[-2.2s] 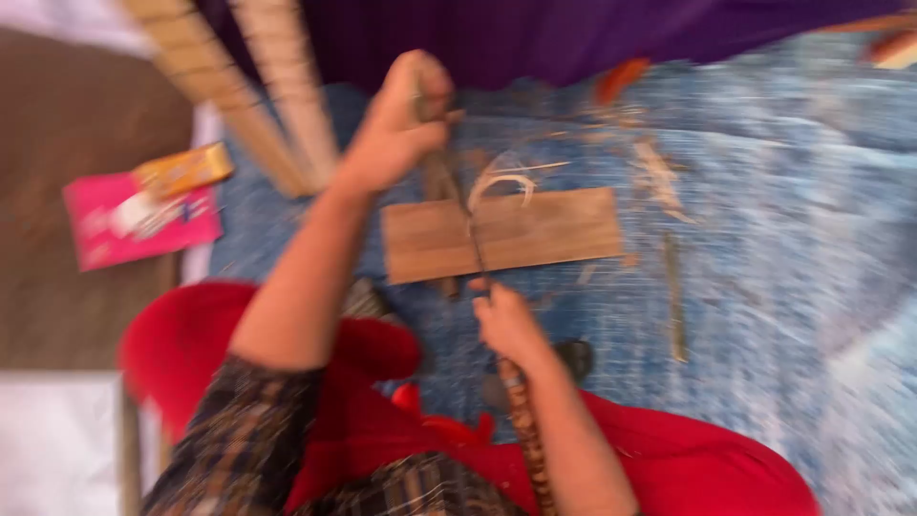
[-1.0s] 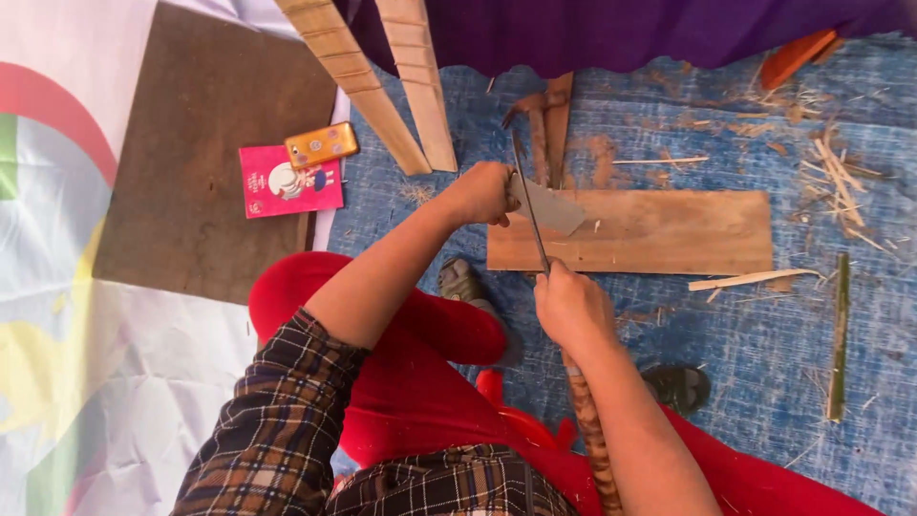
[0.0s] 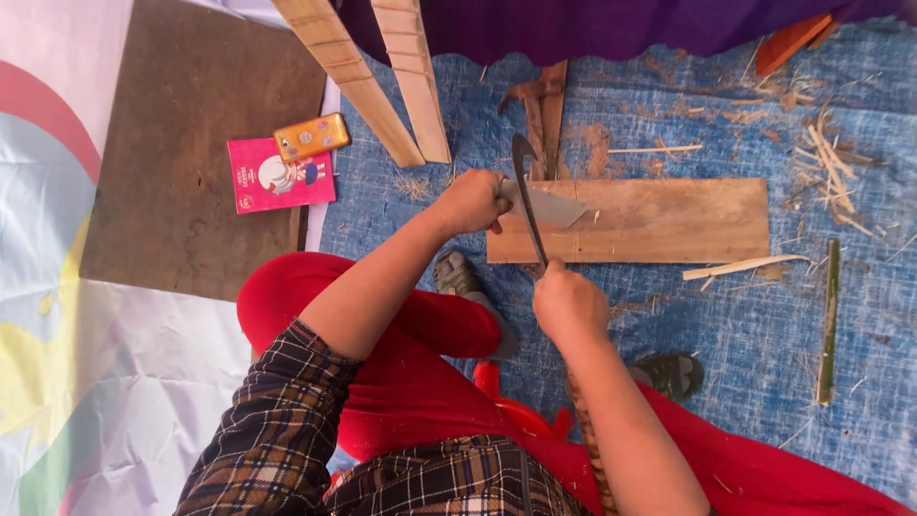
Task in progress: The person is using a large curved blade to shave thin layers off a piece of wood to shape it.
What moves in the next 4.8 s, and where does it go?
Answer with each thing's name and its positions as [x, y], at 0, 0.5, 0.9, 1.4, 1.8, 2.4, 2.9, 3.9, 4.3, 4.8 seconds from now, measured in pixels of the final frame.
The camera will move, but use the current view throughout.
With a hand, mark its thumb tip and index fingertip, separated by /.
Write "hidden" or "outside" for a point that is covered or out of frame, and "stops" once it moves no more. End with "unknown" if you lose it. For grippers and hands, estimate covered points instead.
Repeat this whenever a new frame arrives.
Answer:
curved blade with long wooden handle: [542, 258] [539, 261] [548, 264] [547, 268] [581, 266] [550, 267] [569, 258] [560, 254] [585, 260] [573, 265]
left hand: [503, 211]/[504, 209] [506, 213]/[502, 224] [510, 213]/[503, 222] [518, 214]/[511, 220] [514, 210]/[508, 219] [517, 203]/[507, 205] [514, 214]/[514, 206] [507, 198]/[501, 195] [528, 202]/[516, 202] [520, 205]/[516, 203]
right hand: [550, 280]/[558, 277] [549, 280]/[553, 283] [558, 286]/[565, 278] [556, 290]/[562, 276] [583, 287]/[585, 286] [555, 287]/[563, 276] [558, 276]/[539, 273] [559, 277]/[555, 272] [588, 285]/[588, 281] [576, 291]/[585, 287]

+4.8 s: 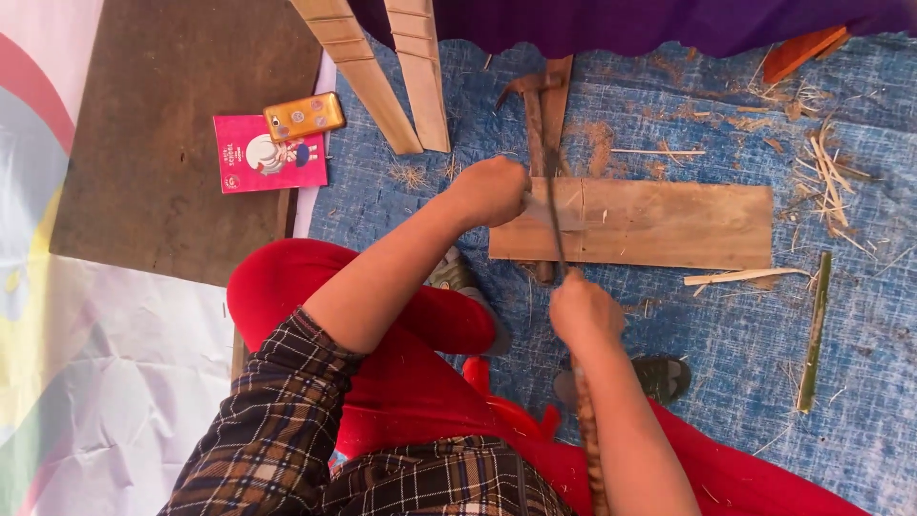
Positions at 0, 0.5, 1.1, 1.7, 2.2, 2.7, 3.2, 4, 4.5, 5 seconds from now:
curved blade with long wooden handle: [562, 264] [567, 261] [574, 264] [565, 259] [572, 264] [578, 263] [586, 262] [582, 251] [605, 255] [575, 266]
flat pale wood piece with pointed tip: [539, 212] [548, 208] [552, 210] [548, 207] [545, 205] [548, 201] [548, 200] [551, 205] [574, 221] [560, 238]
left hand: [514, 201]/[509, 199] [523, 202]/[520, 195] [520, 197]/[516, 195] [523, 193]/[515, 192] [518, 194]/[511, 192] [518, 193]/[511, 191] [519, 193]/[519, 190] [512, 200]/[544, 200] [557, 265]/[557, 218] [548, 253]/[554, 259]
right hand: [564, 290]/[572, 286] [573, 284]/[573, 274] [574, 290]/[577, 287] [565, 286]/[573, 294] [570, 289]/[558, 281] [578, 289]/[565, 284] [572, 282]/[554, 264] [566, 267]/[561, 248] [583, 266]/[598, 214] [565, 282]/[595, 209]

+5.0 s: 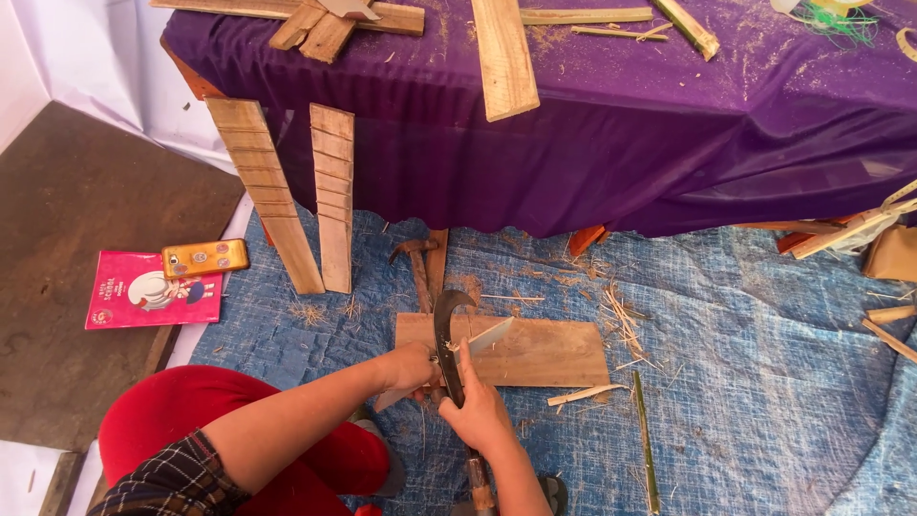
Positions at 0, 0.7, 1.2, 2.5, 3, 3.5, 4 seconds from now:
curved blade with long wooden handle: [454, 387] [440, 404] [453, 401] [459, 409] [464, 412] [468, 412] [489, 420]
flat pale wood piece with pointed tip: [441, 364] [447, 350] [453, 362] [434, 382] [437, 382] [435, 373] [416, 361]
left hand: [431, 377]/[437, 384] [398, 370]/[392, 363] [411, 407]/[417, 392] [400, 402]/[387, 402] [399, 396]/[390, 398] [415, 368]/[417, 378] [401, 357]/[390, 351]
right hand: [447, 402]/[467, 339] [435, 423]/[429, 359] [448, 413]/[481, 350] [452, 421]/[461, 359] [456, 426]/[466, 369] [462, 430]/[455, 422] [478, 454]/[469, 427]

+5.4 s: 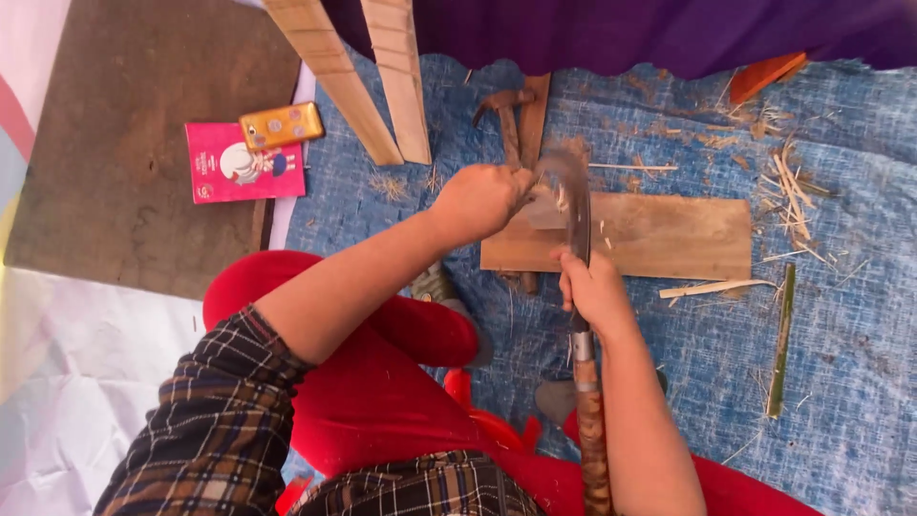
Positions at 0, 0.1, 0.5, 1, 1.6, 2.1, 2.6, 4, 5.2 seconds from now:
curved blade with long wooden handle: [580, 265] [587, 261] [573, 268] [563, 254] [573, 246] [559, 259] [532, 263] [544, 265] [540, 271]
flat pale wood piece with pointed tip: [540, 204] [541, 202] [538, 205] [537, 204] [547, 197] [533, 211] [505, 208] [500, 200] [509, 213]
left hand: [524, 196]/[511, 192] [524, 189]/[510, 185] [522, 195]/[508, 190] [517, 191]/[508, 185] [547, 199]/[529, 196] [537, 208]/[519, 198] [508, 200]/[483, 174] [511, 175]/[478, 183] [532, 197]/[498, 189]
right hand: [568, 254]/[554, 260] [575, 254]/[564, 254] [560, 264]/[543, 269] [557, 268]/[564, 275] [564, 250]/[549, 259] [554, 273]/[560, 279] [537, 279]/[543, 283] [537, 269]/[545, 289] [540, 278]/[539, 293]

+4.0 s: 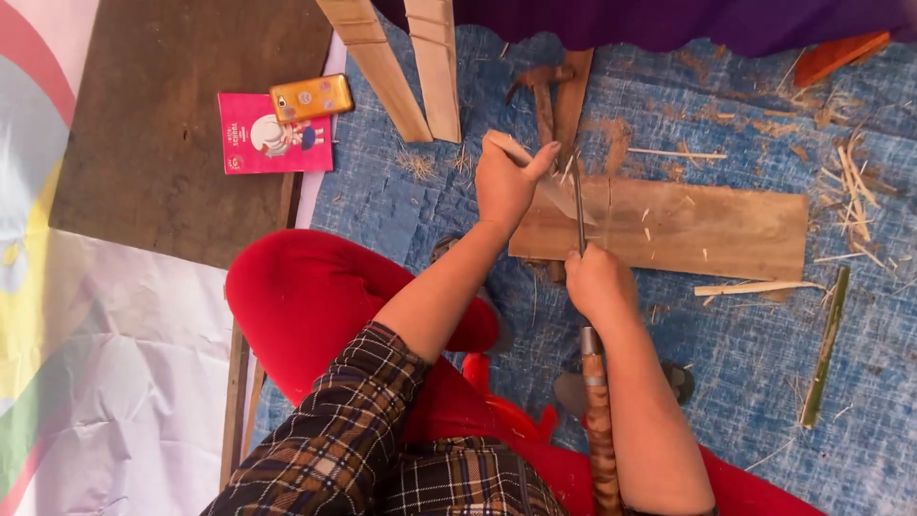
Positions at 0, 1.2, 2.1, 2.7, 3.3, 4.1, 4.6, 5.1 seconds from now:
curved blade with long wooden handle: [582, 247] [576, 252] [559, 244] [568, 247] [578, 253] [584, 284] [595, 281] [594, 261]
flat pale wood piece with pointed tip: [539, 175] [548, 191] [540, 183] [542, 185] [550, 194] [538, 192] [561, 205] [547, 196]
left hand: [553, 148]/[515, 155] [575, 175]/[537, 163] [558, 159]/[516, 165] [553, 159]/[520, 175] [587, 194]/[547, 179] [566, 186]/[532, 179] [594, 213]/[562, 191] [565, 143]/[521, 154]
right hand: [574, 251]/[581, 271] [576, 260]/[574, 275] [556, 253]/[560, 270] [570, 262]/[573, 279] [572, 253]/[577, 270] [582, 241]/[583, 217] [581, 252]/[598, 216] [585, 251]/[619, 219]

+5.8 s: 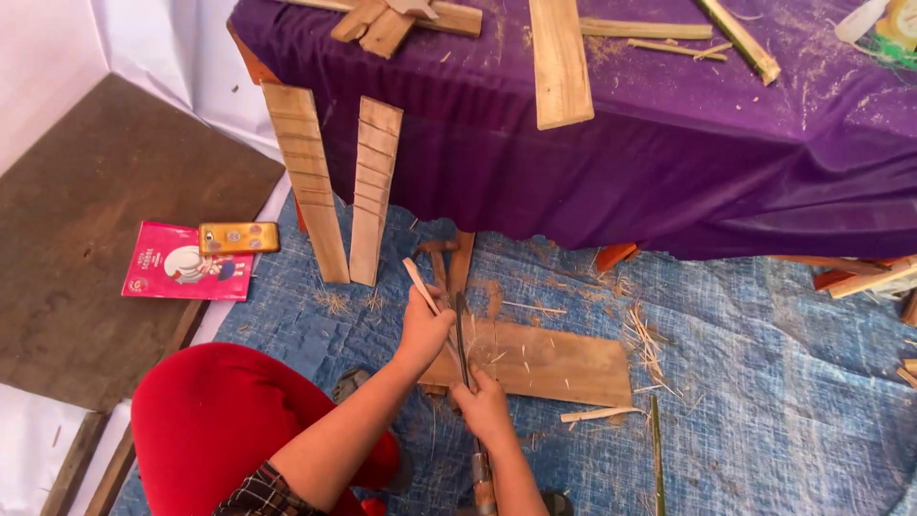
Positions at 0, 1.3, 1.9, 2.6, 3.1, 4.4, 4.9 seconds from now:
curved blade with long wooden handle: [466, 377] [471, 382] [461, 382] [470, 391] [477, 390] [476, 396] [485, 399]
flat pale wood piece with pointed tip: [434, 311] [427, 311] [436, 289] [401, 276] [398, 277] [436, 300] [398, 286]
left hand: [447, 314]/[438, 294] [441, 286]/[418, 289] [443, 293]/[448, 278] [421, 261]/[395, 267] [403, 279]/[393, 254] [428, 252]/[426, 258] [358, 255]/[398, 257]
right hand: [457, 385]/[467, 366] [455, 389]/[476, 356] [449, 394]/[445, 370] [466, 399]/[466, 395] [464, 411]/[443, 390] [473, 404]/[467, 396] [480, 412]/[465, 404]

